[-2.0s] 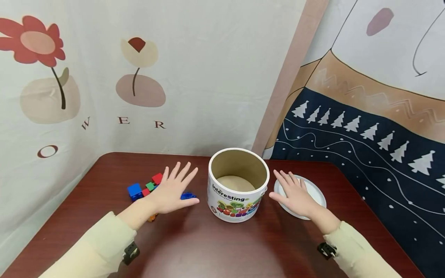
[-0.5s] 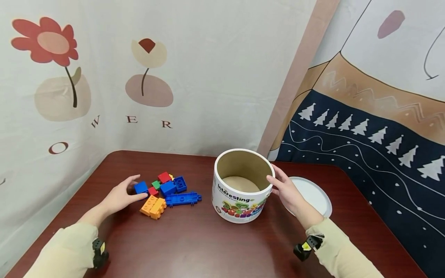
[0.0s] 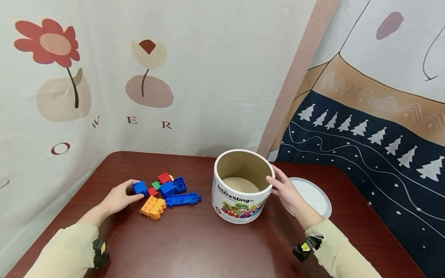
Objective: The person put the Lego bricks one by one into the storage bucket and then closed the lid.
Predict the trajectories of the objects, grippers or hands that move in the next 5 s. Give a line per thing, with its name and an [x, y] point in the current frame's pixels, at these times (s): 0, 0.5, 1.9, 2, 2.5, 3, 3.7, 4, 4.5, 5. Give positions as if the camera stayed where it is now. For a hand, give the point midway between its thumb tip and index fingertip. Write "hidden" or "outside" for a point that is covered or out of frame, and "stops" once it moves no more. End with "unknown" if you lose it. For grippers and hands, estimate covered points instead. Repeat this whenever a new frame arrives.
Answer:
blue square brick: [140, 189] [140, 178] [190, 159] [194, 159] [218, 158] [235, 161] hidden hidden hidden hidden
left hand: [136, 190] [136, 178] [185, 159] [190, 159] [213, 159] [230, 163] [220, 158] [189, 159] [151, 180] [147, 202]

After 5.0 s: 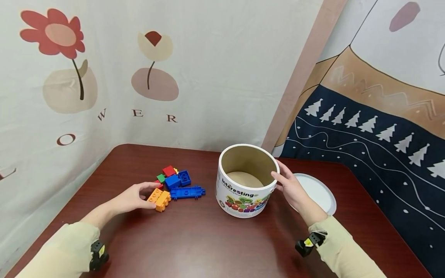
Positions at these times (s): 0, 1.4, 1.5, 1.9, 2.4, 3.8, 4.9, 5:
orange rectangular brick: [154, 197] [157, 177] [159, 176] [167, 166] [187, 156] [243, 157] hidden hidden
left hand: [152, 195] [151, 176] [152, 174] [161, 164] [180, 154] [237, 156] [182, 155] [175, 159]

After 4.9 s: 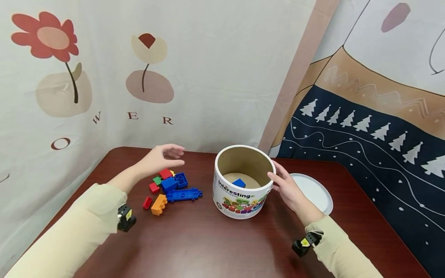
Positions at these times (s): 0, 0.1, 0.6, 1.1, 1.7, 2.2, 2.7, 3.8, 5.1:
orange stepped brick: [159, 205] [159, 205] [159, 205] [159, 205] [160, 202] [159, 194] [163, 182] [189, 157] [237, 157]
left hand: [178, 156] [171, 160] [158, 182] [155, 196] [157, 203] [156, 194] [159, 182] [185, 157] [235, 158]

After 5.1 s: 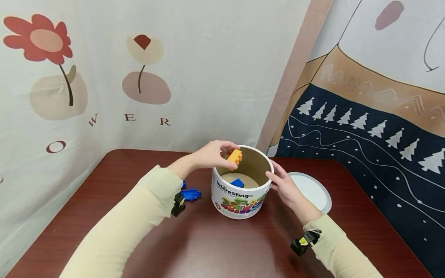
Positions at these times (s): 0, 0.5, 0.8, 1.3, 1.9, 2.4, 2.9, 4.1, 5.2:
orange stepped brick: [235, 158] [240, 185] hidden hidden hidden hidden hidden hidden hidden
narrow red brick: [145, 205] [145, 205] [145, 205] [145, 205] [146, 203] [149, 194] [165, 166] [231, 182] hidden
left hand: [232, 158] [217, 154] [183, 159] [149, 187] [143, 204] [144, 197] [161, 167] [233, 160] [150, 179]

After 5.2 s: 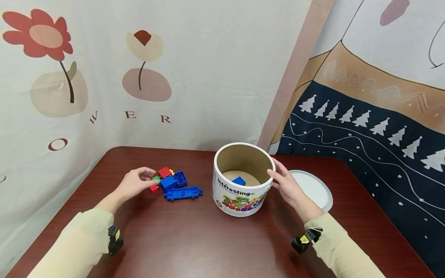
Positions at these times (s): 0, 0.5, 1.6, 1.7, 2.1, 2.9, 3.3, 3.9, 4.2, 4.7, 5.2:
small red square brick: [154, 188] [154, 186] [150, 177] [150, 173] [154, 162] [178, 146] [199, 143] [231, 147] [240, 151] [254, 184] [254, 184]
left hand: [151, 178] [148, 189] [146, 177] [146, 173] [149, 161] [172, 145] [193, 143] [226, 147] [235, 151] [217, 145] [170, 153]

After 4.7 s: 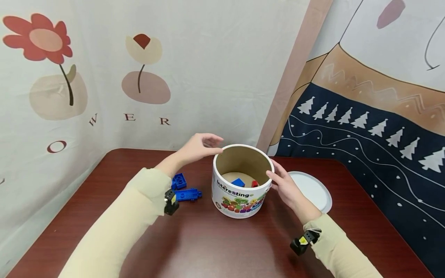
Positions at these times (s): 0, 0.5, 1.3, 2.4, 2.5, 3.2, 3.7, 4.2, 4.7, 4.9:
small green brick: [154, 189] [154, 189] [155, 189] [149, 176] [150, 172] [170, 152] [196, 143] [227, 145] [242, 151] [242, 154]
left hand: [216, 147] [169, 155] [150, 186] [144, 174] [145, 170] [164, 149] [190, 140] [222, 143] [237, 149] [238, 151]

